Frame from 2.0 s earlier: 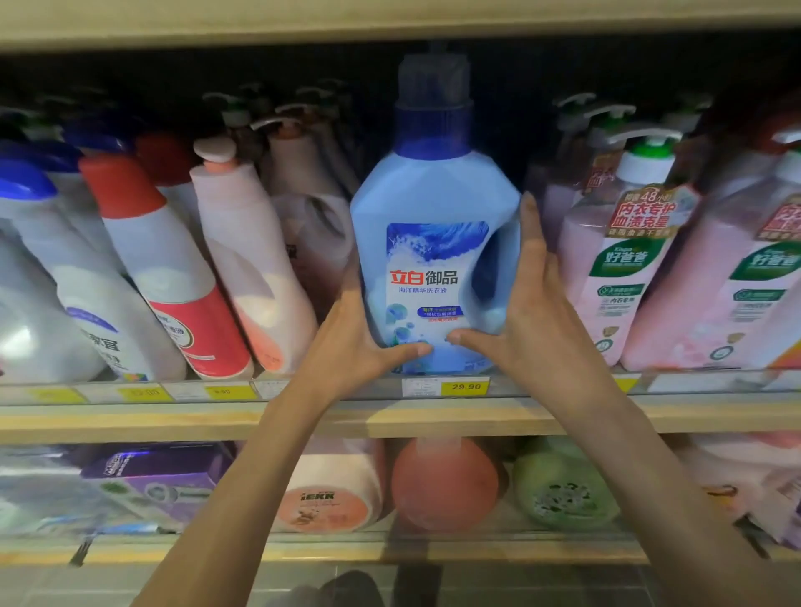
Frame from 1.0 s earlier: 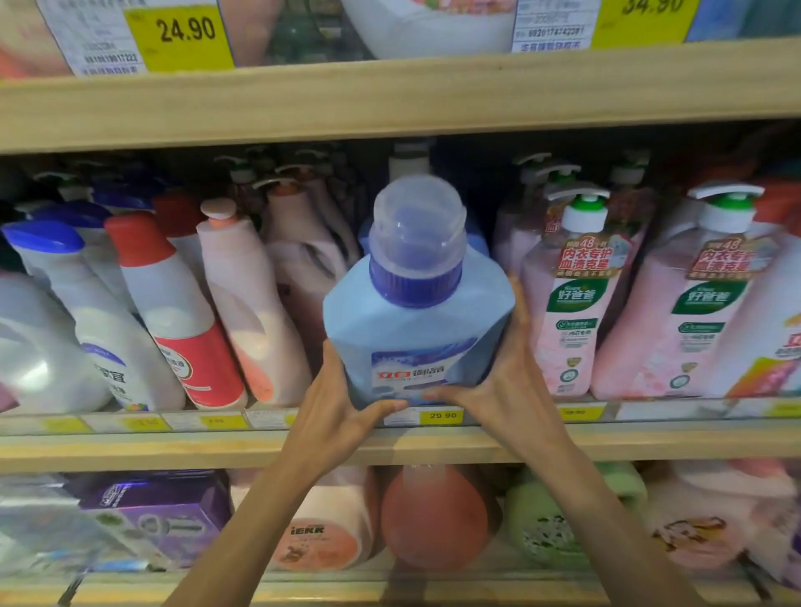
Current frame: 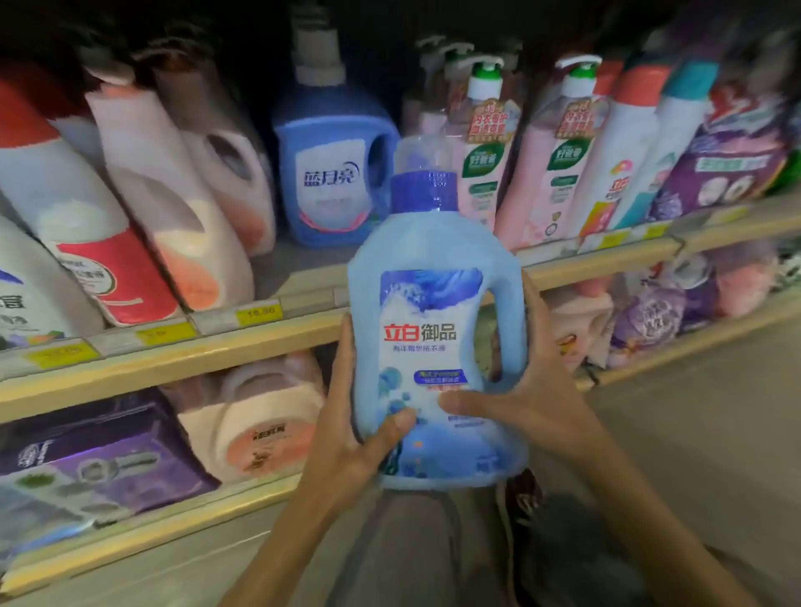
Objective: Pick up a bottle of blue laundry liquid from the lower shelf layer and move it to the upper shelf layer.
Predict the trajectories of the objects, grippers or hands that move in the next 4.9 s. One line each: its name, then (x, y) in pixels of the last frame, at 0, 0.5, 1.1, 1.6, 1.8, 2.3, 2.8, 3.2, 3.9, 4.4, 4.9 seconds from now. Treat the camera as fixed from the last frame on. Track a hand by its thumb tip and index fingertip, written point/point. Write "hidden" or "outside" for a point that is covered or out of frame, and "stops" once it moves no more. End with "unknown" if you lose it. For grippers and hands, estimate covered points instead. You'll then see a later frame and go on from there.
light blue detergent bottle with dark blue cap: (436, 338) (533, 404) (760, 372) hidden hidden hidden hidden hidden outside outside outside
left hand: (415, 407)/(357, 324) (500, 453)/(455, 363) (714, 461)/(622, 320) unknown
right hand: (443, 399)/(499, 273) (542, 455)/(602, 351) outside unknown

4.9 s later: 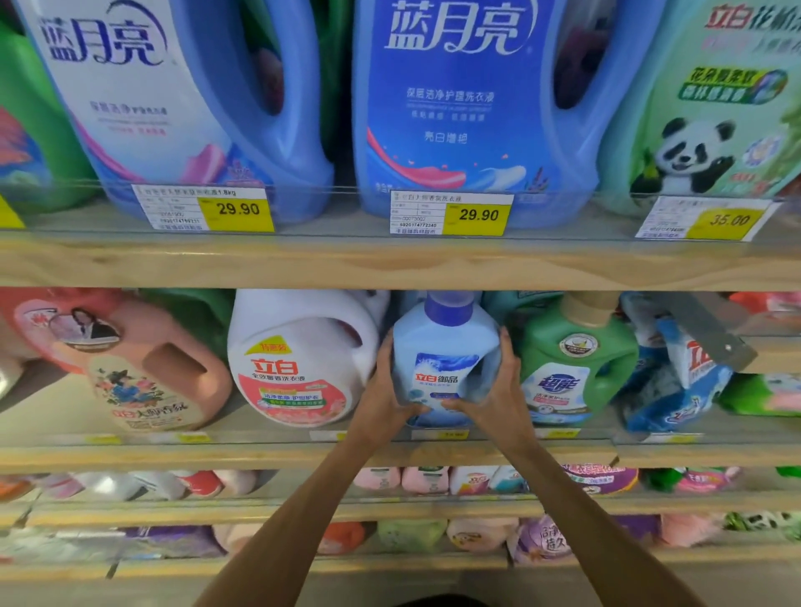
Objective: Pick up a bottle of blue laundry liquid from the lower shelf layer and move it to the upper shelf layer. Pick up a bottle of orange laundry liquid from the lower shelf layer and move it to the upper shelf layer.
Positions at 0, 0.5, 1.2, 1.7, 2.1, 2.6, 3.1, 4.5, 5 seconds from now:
orange detergent bottle with clear cap: (340, 537) (340, 537) (340, 537) (340, 537) (340, 537) (340, 537) (340, 537) (326, 524) (331, 522)
left hand: (428, 410)/(394, 338) (421, 409)/(396, 349) (377, 470)/(381, 433) outside/(305, 566) outside outside outside (322, 544)/(305, 521) (325, 548)/(309, 517)
right hand: (442, 399)/(500, 330) (449, 396)/(505, 331) (475, 513)/(490, 453) outside/(455, 592) outside outside outside (330, 554)/(349, 505) (329, 547)/(352, 502)

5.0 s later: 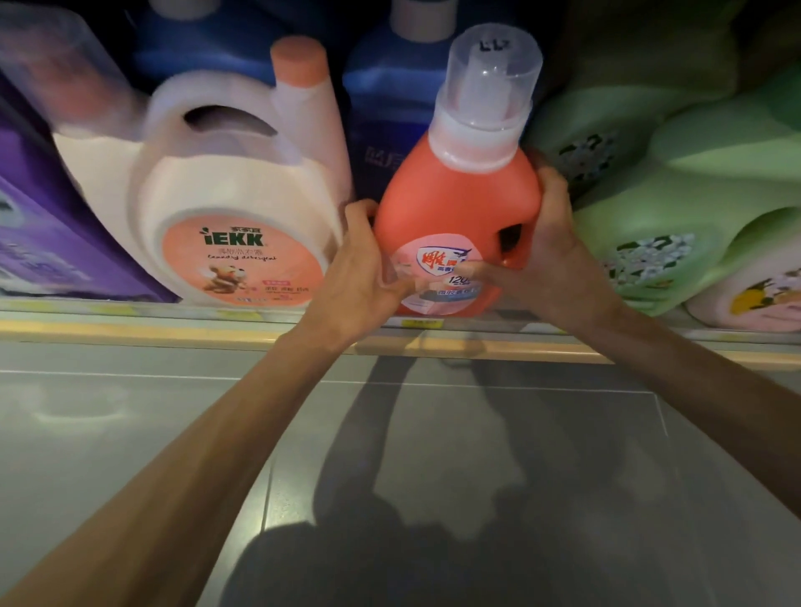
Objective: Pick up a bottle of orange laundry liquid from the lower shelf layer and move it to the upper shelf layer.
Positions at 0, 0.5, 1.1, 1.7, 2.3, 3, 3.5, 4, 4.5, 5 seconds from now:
orange detergent bottle with clear cap: (456, 210) (464, 213) (449, 245) (425, 391) (416, 450) hidden hidden hidden hidden hidden
left hand: (432, 283)/(381, 211) (434, 297)/(397, 212) (405, 337)/(367, 239) (374, 424)/(361, 358) (339, 483)/(327, 414) unknown
right hand: (457, 269)/(523, 156) (477, 282)/(527, 200) (464, 335)/(539, 198) (445, 418)/(487, 287) (447, 469)/(495, 300) unknown

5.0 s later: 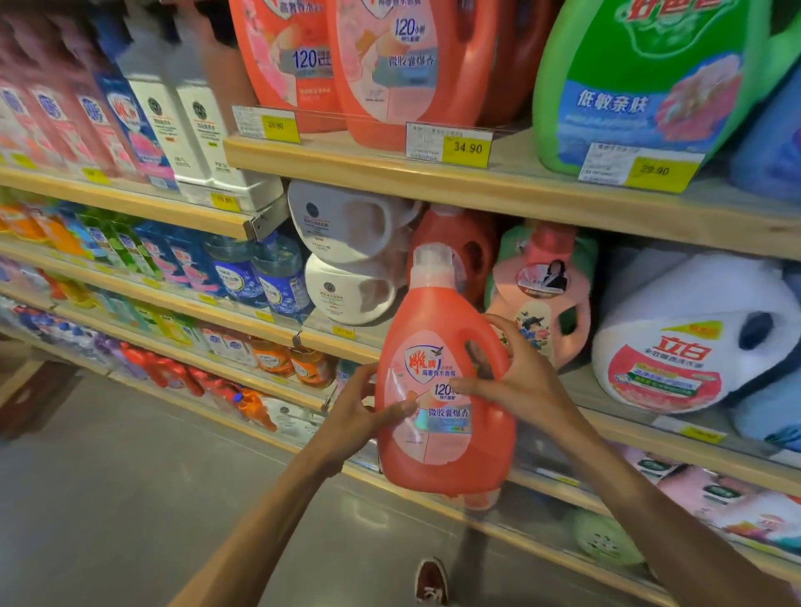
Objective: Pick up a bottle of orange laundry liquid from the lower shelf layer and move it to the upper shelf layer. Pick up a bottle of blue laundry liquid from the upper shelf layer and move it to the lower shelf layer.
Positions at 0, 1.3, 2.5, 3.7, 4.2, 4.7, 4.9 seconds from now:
orange detergent bottle with clear cap: (444, 386) (426, 280) stops
left hand: (417, 403)/(395, 366) (410, 310)/(392, 270) (406, 312)/(392, 281) (433, 376)/(440, 341) (565, 448)/(568, 383) (757, 388)/(748, 307) outside
right hand: (447, 387)/(476, 317) (431, 300)/(482, 262) (424, 315)/(472, 282) (524, 448)/(563, 409) outside outside outside

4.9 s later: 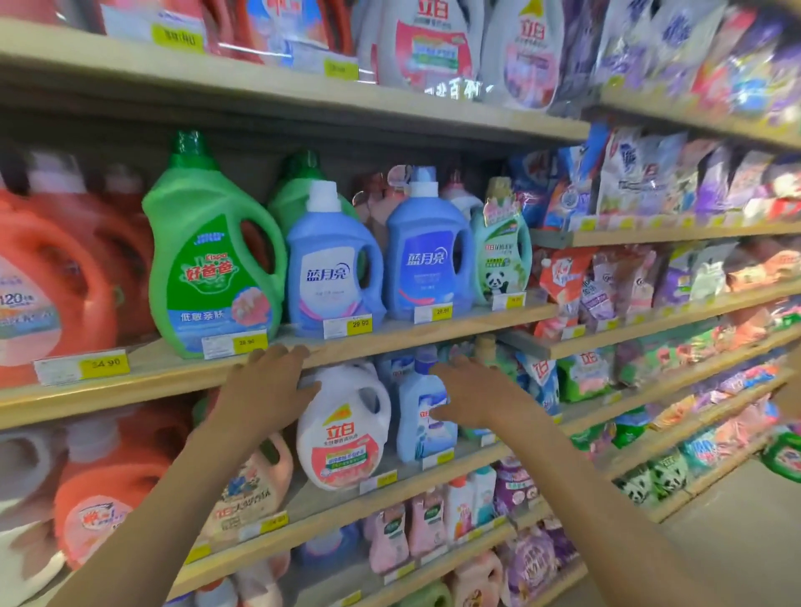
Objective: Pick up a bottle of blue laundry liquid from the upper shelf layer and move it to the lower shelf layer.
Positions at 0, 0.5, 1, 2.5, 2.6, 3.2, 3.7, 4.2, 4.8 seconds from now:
blue detergent bottle with white cap and white label: (334, 268) (334, 268) (334, 268) (343, 265) (347, 263) (348, 265) (354, 238) (372, 365) (401, 539)
left hand: (318, 382)/(308, 351) (308, 328)/(293, 309) (310, 297)/(287, 257) (341, 300)/(300, 258) (338, 302)/(314, 258) (343, 298)/(303, 274) (339, 282)/(301, 245) (332, 377)/(326, 362) (363, 565)/(356, 552)
right hand: (430, 410)/(431, 368) (403, 340)/(402, 306) (380, 282)/(378, 241) (349, 272)/(355, 209) (352, 272)/(358, 208) (359, 276)/(365, 210) (369, 260)/(382, 187) (378, 338)/(378, 289) (396, 502)/(386, 452)

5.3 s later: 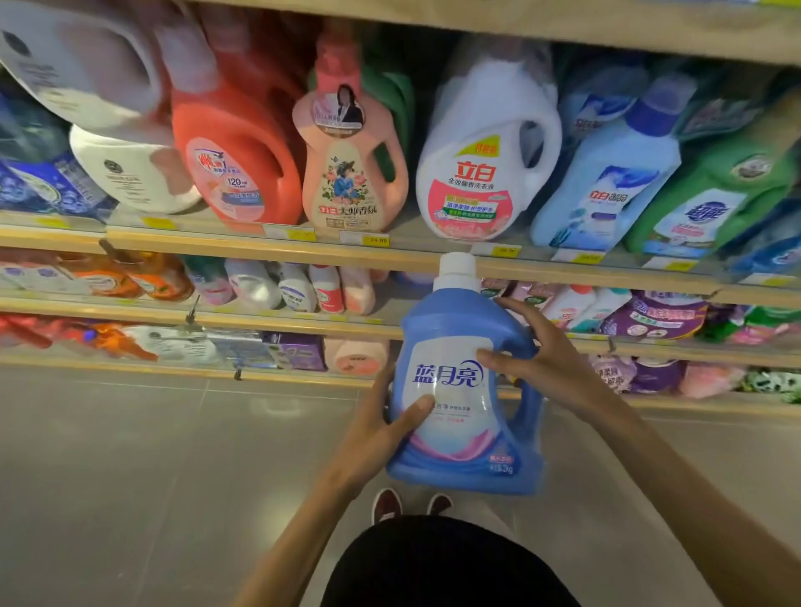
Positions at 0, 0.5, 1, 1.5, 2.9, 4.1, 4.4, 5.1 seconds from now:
blue detergent bottle with white cap and white label: (463, 386) (431, 388) (422, 365) (419, 363) (429, 292) stops
left hand: (437, 397)/(419, 369) (410, 393)/(391, 380) (408, 370)/(395, 357) (407, 376)/(395, 358) (418, 313)/(399, 278) (412, 306)/(395, 274) (412, 307)/(394, 276) (412, 312)/(398, 283)
right hand: (477, 354)/(492, 299) (441, 363)/(452, 323) (432, 349)/(441, 319) (428, 357)/(436, 330) (436, 291)/(454, 260) (431, 295)/(448, 264) stops

